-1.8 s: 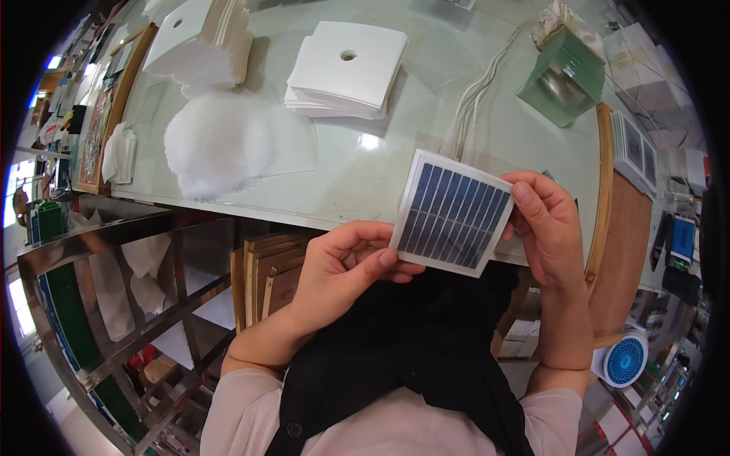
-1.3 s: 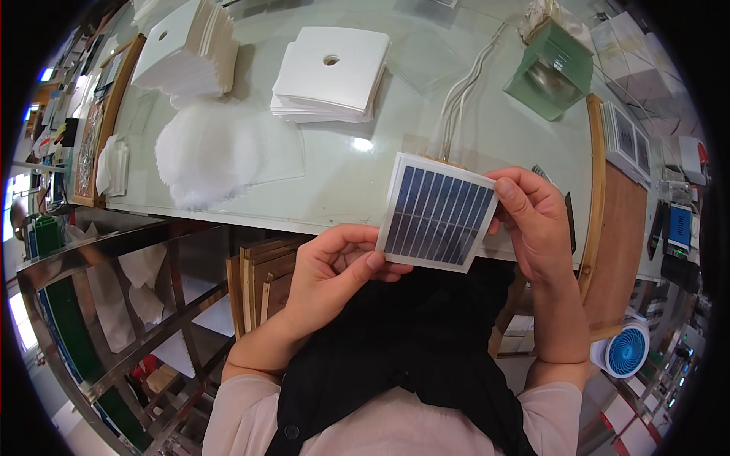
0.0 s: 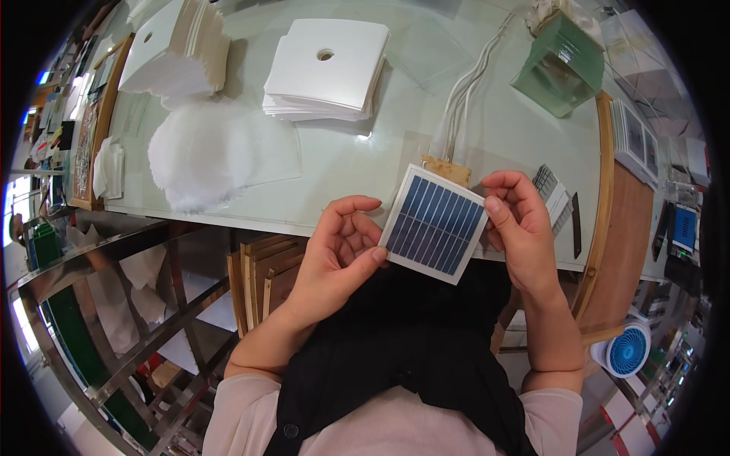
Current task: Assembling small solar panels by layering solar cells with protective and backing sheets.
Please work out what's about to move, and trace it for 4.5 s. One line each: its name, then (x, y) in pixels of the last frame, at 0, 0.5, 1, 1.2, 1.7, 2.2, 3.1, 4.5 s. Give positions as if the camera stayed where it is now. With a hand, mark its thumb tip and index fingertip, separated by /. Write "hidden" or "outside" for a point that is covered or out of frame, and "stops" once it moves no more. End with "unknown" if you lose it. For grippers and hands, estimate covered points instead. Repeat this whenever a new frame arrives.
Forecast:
small white-bordered solar panel: (435, 225) (433, 217) (431, 214) (508, 215) (651, 198) (637, 152) (648, 152) (648, 152)
clear square glass pane: hidden hidden hidden hidden hidden hidden (603, 79) (435, 217)
translucent textured film sheet: hidden hidden hidden hidden hidden hidden (292, 196) (445, 293)
left hand: (384, 254)/(376, 202) (383, 245)/(375, 194) (387, 253)/(379, 208) (377, 253)/(373, 224) (291, 184)/(285, 179) (320, 191)/(313, 187) (251, 199)/(257, 195) (399, 329)/(419, 318)
right hand: (489, 199)/(486, 183) (491, 190)/(483, 177) (482, 198)/(476, 202) (576, 198)/(562, 199) (668, 193)/(664, 191) (664, 159)/(663, 160) (607, 82)/(600, 83) (458, 325)/(453, 278)

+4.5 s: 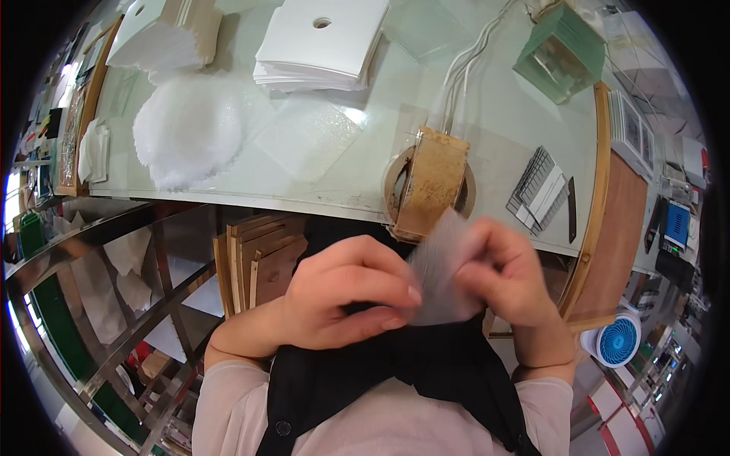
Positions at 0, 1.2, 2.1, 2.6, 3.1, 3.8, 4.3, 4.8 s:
translucent textured film sheet: (445, 271) (441, 196) (432, 194) (432, 194) (432, 194) hidden hidden hidden
blue solar cell array with gray back: (538, 190) hidden (541, 186) (544, 191) (433, 189) (440, 191) (440, 191) (434, 190)
left hand: (396, 309)/(419, 297) (380, 228)/(394, 219) (370, 223)/(370, 196) (355, 218)/(354, 198) (371, 222)/(367, 204) (394, 230)/(383, 213) (395, 226)/(384, 213) (379, 228)/(362, 206)
right hand: (459, 305)/(453, 256) (485, 167)/(483, 152) (534, 199)/(553, 158) (535, 218)/(566, 168) (434, 238)/(451, 140) (491, 163)/(489, 141) (490, 165)/(489, 143) (519, 146)/(514, 124)

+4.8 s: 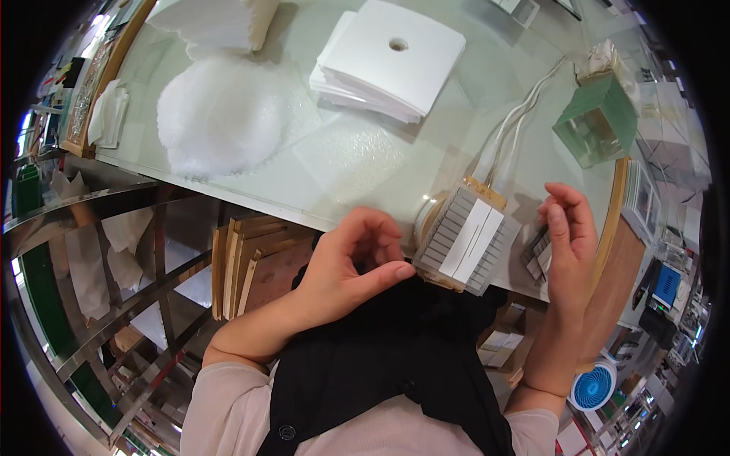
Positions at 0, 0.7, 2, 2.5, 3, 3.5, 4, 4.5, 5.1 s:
clear square glass pane: (467, 238) (467, 238) hidden hidden (474, 257) (476, 239) stops
blue solar cell array with gray back: (469, 239) (469, 239) hidden hidden (471, 256) (473, 239) (471, 239) (474, 239) (469, 235)
white backing sheet with hole: (398, 48) (391, 82) (466, 242) (464, 239) (468, 255) (473, 239) stops
left hand: (407, 265)/(393, 239) (356, 243)/(333, 198) (407, 263)/(398, 232) (404, 265)/(404, 252) (389, 272)/(397, 261) (404, 272)/(414, 232) (401, 271)/(411, 235) (411, 279)/(420, 249) (398, 276)/(414, 249)
right hand: (547, 209)/(545, 186) (489, 93)/(493, 79) (523, 221)/(517, 203) (518, 228)/(516, 217) (536, 265)/(547, 247) (550, 215)/(523, 212) (547, 219)/(520, 213) (545, 218)/(522, 207) (553, 214)/(533, 199)

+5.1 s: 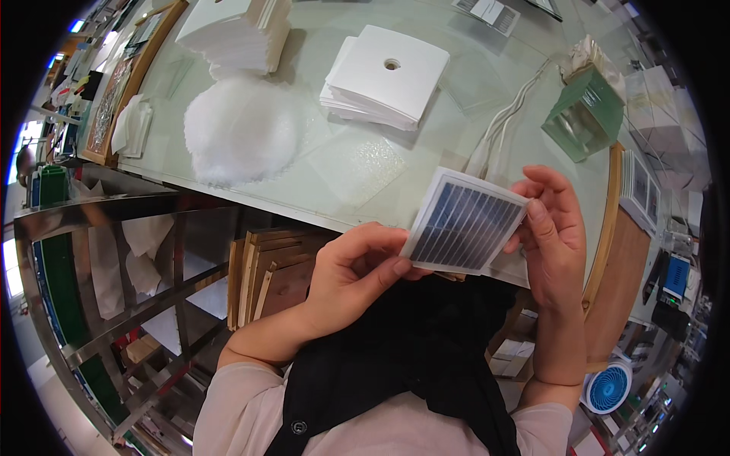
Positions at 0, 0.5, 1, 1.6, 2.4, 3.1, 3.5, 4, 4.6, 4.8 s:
clear square glass pane: (465, 223) (417, 178) (418, 166) (411, 211) (476, 187) (474, 204) (483, 265) (481, 265) (464, 233) (462, 228)
translucent textured film sheet: hidden hidden (401, 165) (400, 213) (286, 201) (307, 214) (319, 217) (318, 222) (358, 266) (386, 272)
blue solar cell array with gray back: (465, 226) (423, 179) (371, 175) stops
white backing sheet with hole: (465, 226) (423, 179) (371, 174) stops
left hand: (402, 265)/(415, 239) (359, 223)/(369, 200) (320, 211)/(313, 177) (357, 211)/(370, 194) (260, 188)/(268, 173) (281, 200)/(288, 187) (294, 208)/(300, 191) (294, 215)/(304, 194) (355, 248)/(361, 240) (378, 262)/(391, 251)
right hand: (540, 198)/(521, 187) (470, 149)/(463, 145) (475, 136)/(467, 130) (473, 158)/(463, 160) (546, 152)/(530, 145) (549, 194)/(544, 182) (537, 284)/(544, 293) (542, 286)/(551, 288) (513, 216)/(515, 212) (496, 268)/(520, 215)

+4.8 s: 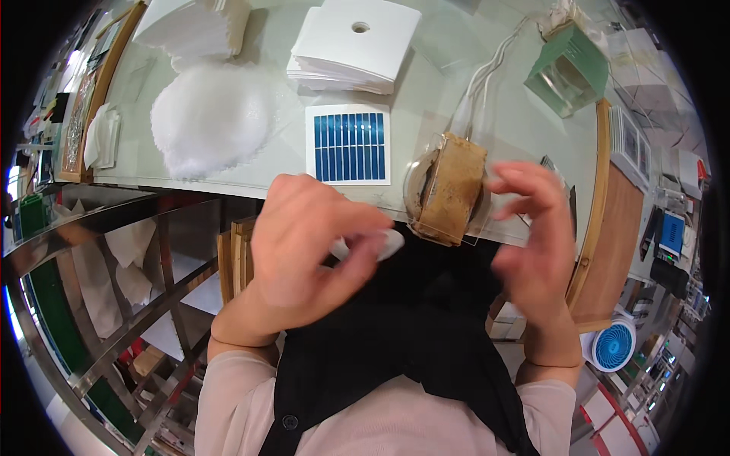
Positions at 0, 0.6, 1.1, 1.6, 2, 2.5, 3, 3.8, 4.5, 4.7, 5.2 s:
translucent textured film sheet: (374, 244) (448, 251) (462, 264) (451, 300) (325, 208) hidden hidden hidden hidden hidden hidden
translucent textured film sheet: hidden hidden hidden hidden hidden hidden hidden hidden (309, 157) (286, 155) (318, 239)
left hand: (364, 234)/(376, 220) (406, 258)/(400, 173) (420, 260)/(415, 265) (434, 301)/(454, 277) (316, 206)/(319, 200) (320, 149)/(319, 142) (272, 140)/(269, 135) (276, 133)/(272, 129) (280, 157)/(292, 148) (275, 162)/(279, 150) (253, 256)/(249, 269)
right hand: (492, 228)/(512, 169) (485, 239)/(461, 216) (515, 252)/(490, 236) (465, 293)/(456, 282) (447, 275)/(434, 260) (462, 283)/(452, 270) (451, 271)/(439, 258) (454, 275)/(436, 265) (333, 272)/(306, 236) (319, 268)/(304, 223) (382, 245)/(358, 179)

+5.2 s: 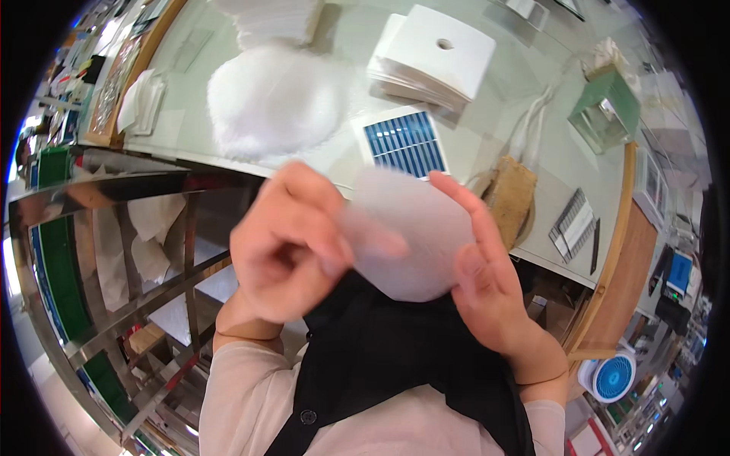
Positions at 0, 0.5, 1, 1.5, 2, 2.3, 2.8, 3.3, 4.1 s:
clear square glass pane: (510, 205) (510, 205) (510, 205) (510, 205) (504, 212) (506, 223) (501, 245) (495, 246) (506, 255)
translucent textured film sheet: (408, 234) (516, 248) (502, 210) (502, 212) (504, 212) (506, 222) (501, 245) (495, 246) (507, 253)
left hand: (337, 242)/(338, 254) (464, 272)/(479, 268) (455, 235)/(470, 223) (457, 242)/(470, 224) (461, 246)/(466, 210) (457, 244)/(466, 208) (448, 260)/(460, 237) (454, 256)/(456, 243) (448, 240)/(465, 231)
right hand: (472, 246)/(435, 185) (555, 242)/(551, 216) (536, 200)/(539, 173) (535, 206)/(538, 181) (537, 208)/(544, 182) (544, 222)/(553, 198) (548, 243)/(551, 225) (547, 245)/(547, 226) (550, 269)/(552, 259)

